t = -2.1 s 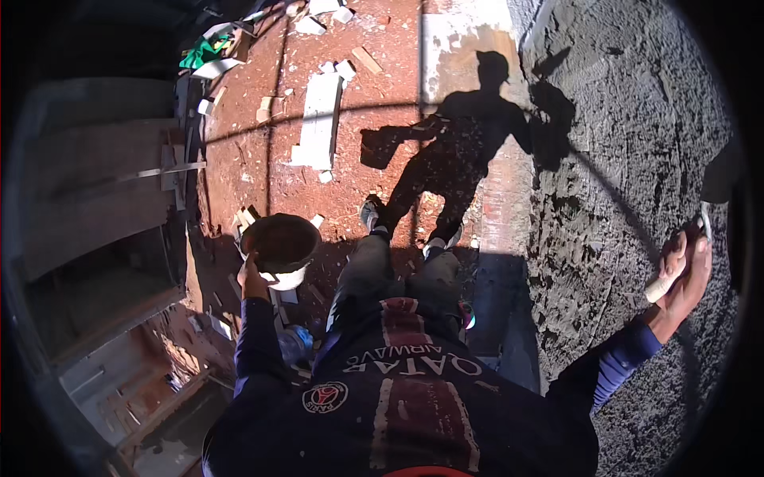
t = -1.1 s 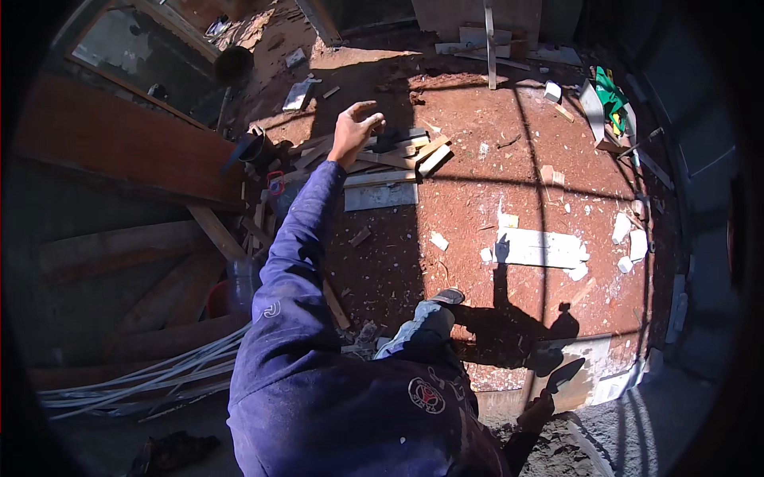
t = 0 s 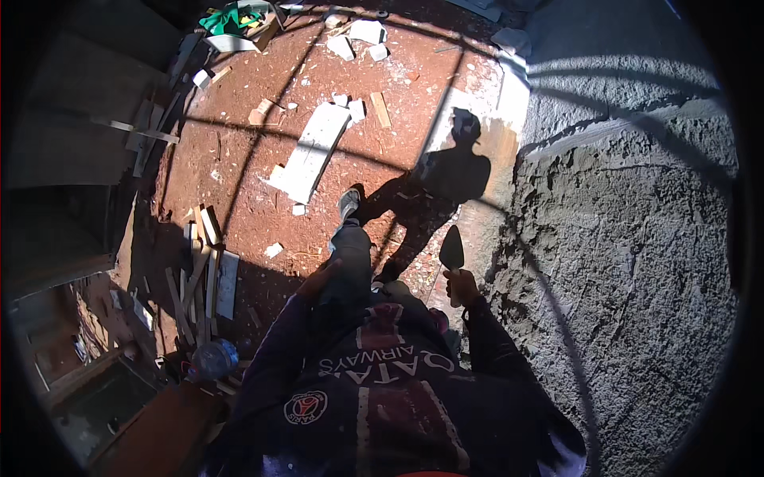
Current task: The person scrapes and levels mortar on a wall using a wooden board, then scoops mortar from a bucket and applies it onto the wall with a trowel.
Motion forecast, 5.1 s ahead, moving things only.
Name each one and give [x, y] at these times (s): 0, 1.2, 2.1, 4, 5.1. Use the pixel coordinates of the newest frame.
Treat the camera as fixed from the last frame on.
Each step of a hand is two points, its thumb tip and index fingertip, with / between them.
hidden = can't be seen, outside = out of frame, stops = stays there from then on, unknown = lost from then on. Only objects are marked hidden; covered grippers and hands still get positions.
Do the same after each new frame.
metal trowel with wooden handle: [452, 255] [514, 159] hidden [506, 171] [506, 171]
long wooden screed board: [129, 128] [129, 128] [129, 128] [160, 189] [447, 267]
left hand: [345, 262]/[350, 264] [283, 254]/[281, 252] [171, 227]/[172, 231] [226, 147]/[223, 168] [502, 148]/[502, 150]
right hand: [446, 272]/[449, 279] [475, 175]/[477, 175] [177, 97]/[179, 89] [30, 227]/[36, 251] [416, 366]/[417, 353]

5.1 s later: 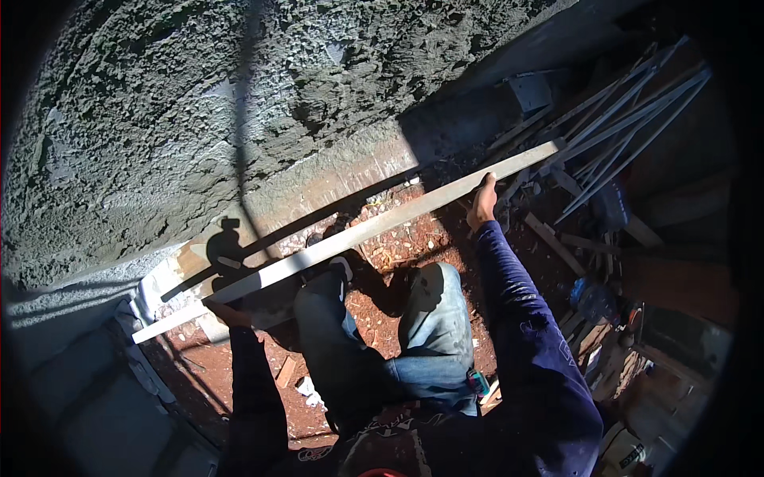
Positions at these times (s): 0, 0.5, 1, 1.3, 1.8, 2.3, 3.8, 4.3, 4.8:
long wooden screed board: [352, 236] [331, 155] [283, 165] [272, 179] [264, 181] [264, 182] [330, 144] [303, 148] [263, 173]
left hand: [202, 305]/[204, 298] [235, 215]/[229, 219] [231, 197]/[235, 193] [234, 199]/[231, 202] [214, 212]/[222, 204] [211, 214]/[218, 210] [195, 217]/[203, 223] [187, 233]/[195, 218] [185, 221]/[192, 227]
right hand: [485, 172]/[467, 174] [434, 109]/[425, 115] [443, 93]/[433, 91] [442, 88]/[447, 88] [446, 89]/[449, 89] [445, 90]/[446, 90] [449, 98]/[435, 98] [435, 85]/[429, 89] [459, 82]/[452, 81]

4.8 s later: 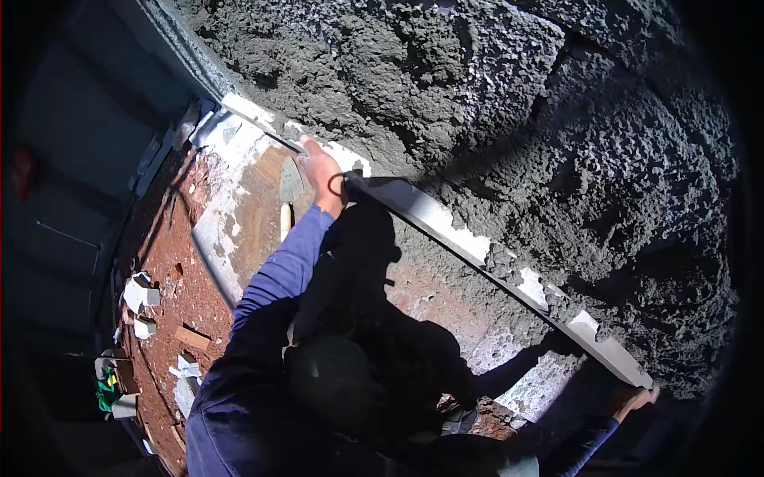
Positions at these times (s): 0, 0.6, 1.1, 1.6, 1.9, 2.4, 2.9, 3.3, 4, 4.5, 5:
long wooden screed board: [448, 233] [528, 273] [565, 282] [606, 309] [606, 294] [672, 304] [672, 306] hidden hidden hidden hidden
left hand: [304, 136]/[306, 153] [255, 112]/[287, 118] [235, 95]/[263, 107] [230, 77]/[252, 107] [188, 48]/[218, 66] [201, 3]/[238, 37] [210, 21]/[228, 51] outside unknown
right hand: [651, 384]/[647, 373] [662, 385]/[659, 373] [681, 393]/[678, 377] [679, 401]/[662, 390] [679, 380]/[660, 372] unknown

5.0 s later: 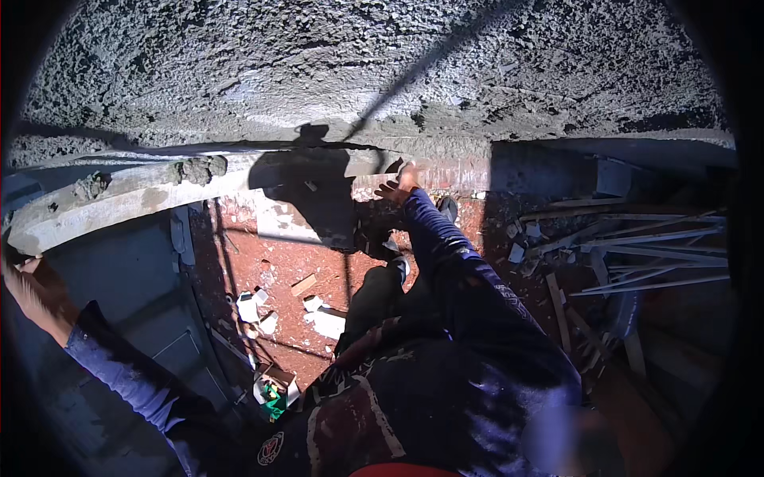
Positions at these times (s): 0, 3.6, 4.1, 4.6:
metal trowel with wooden handle: hidden [365, 199] [461, 173] [443, 254]
long wooden screed board: [221, 175] hidden hidden [138, 230]
right hand: [412, 161]/[400, 171] [359, 223]/[361, 208] [473, 206]/[473, 204] [435, 278]/[439, 280]

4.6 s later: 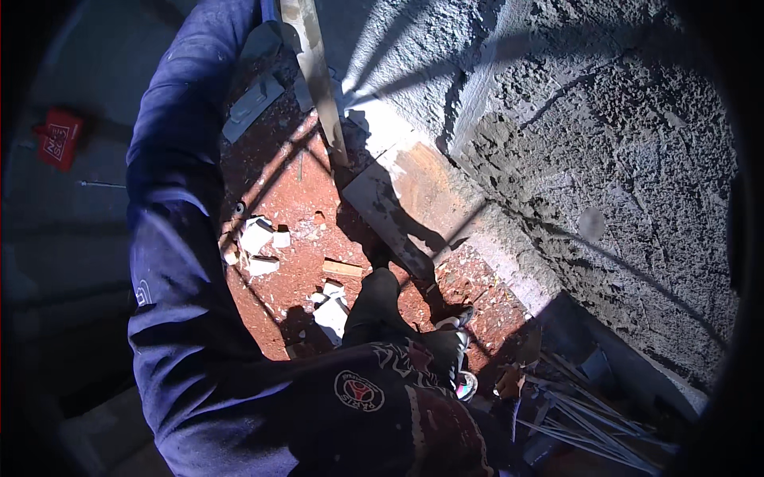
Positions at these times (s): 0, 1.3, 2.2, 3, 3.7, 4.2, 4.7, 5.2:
metal trowel with wooden handle: [526, 354] [428, 379] [438, 381] [457, 300] [478, 288] [495, 274] [486, 274] [495, 275]
long wooden screed board: [313, 60] [327, 68] stops
pale bucket of mortar: hidden [468, 403] [485, 400] [506, 304] [499, 263] [501, 271] [484, 271] [484, 277]
right hand: [503, 363]/[503, 366] [410, 375]/[405, 378] [433, 379]/[430, 379] [459, 302]/[452, 304] [481, 300]/[487, 299] [496, 289]/[501, 287] [495, 292]/[499, 291] [495, 301]/[501, 299]

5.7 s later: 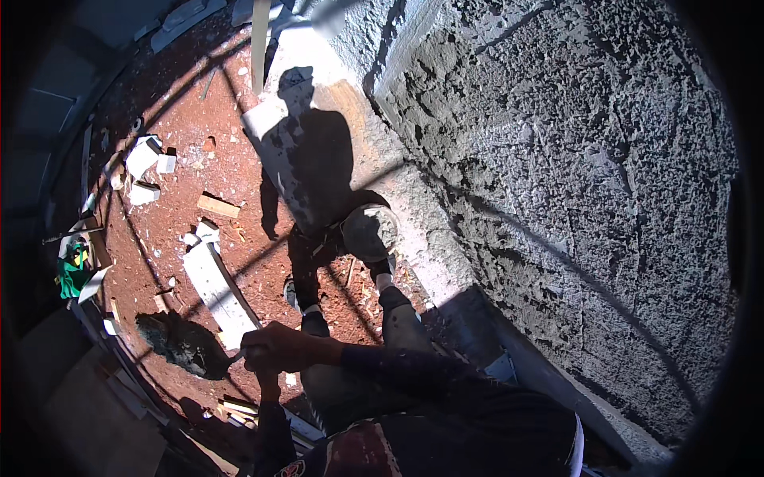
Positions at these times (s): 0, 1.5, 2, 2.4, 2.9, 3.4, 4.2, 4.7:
metal trowel with wooden handle: [197, 351] [390, 253] [375, 258] [256, 423] [586, 179] [431, 339] [397, 363] [291, 467]
pale bucket of mortar: [370, 233] [366, 226] [367, 242] [307, 366] [340, 418] [421, 441] [359, 463] [362, 451]
left hand: [275, 360]/[271, 355] [362, 254]/[354, 244] [330, 282]/[327, 274] [284, 381]/[285, 375] [318, 406]/[311, 398] [391, 376]/[378, 340] [342, 381]/[329, 360] [318, 418]/[307, 409]
right hand: [261, 358]/[263, 351] [394, 263]/[398, 262] [384, 281]/[390, 277] [319, 410]/[317, 400] [599, 227]/[596, 234] [450, 351]/[454, 345] [418, 381]/[428, 373] [339, 466]/[338, 454]

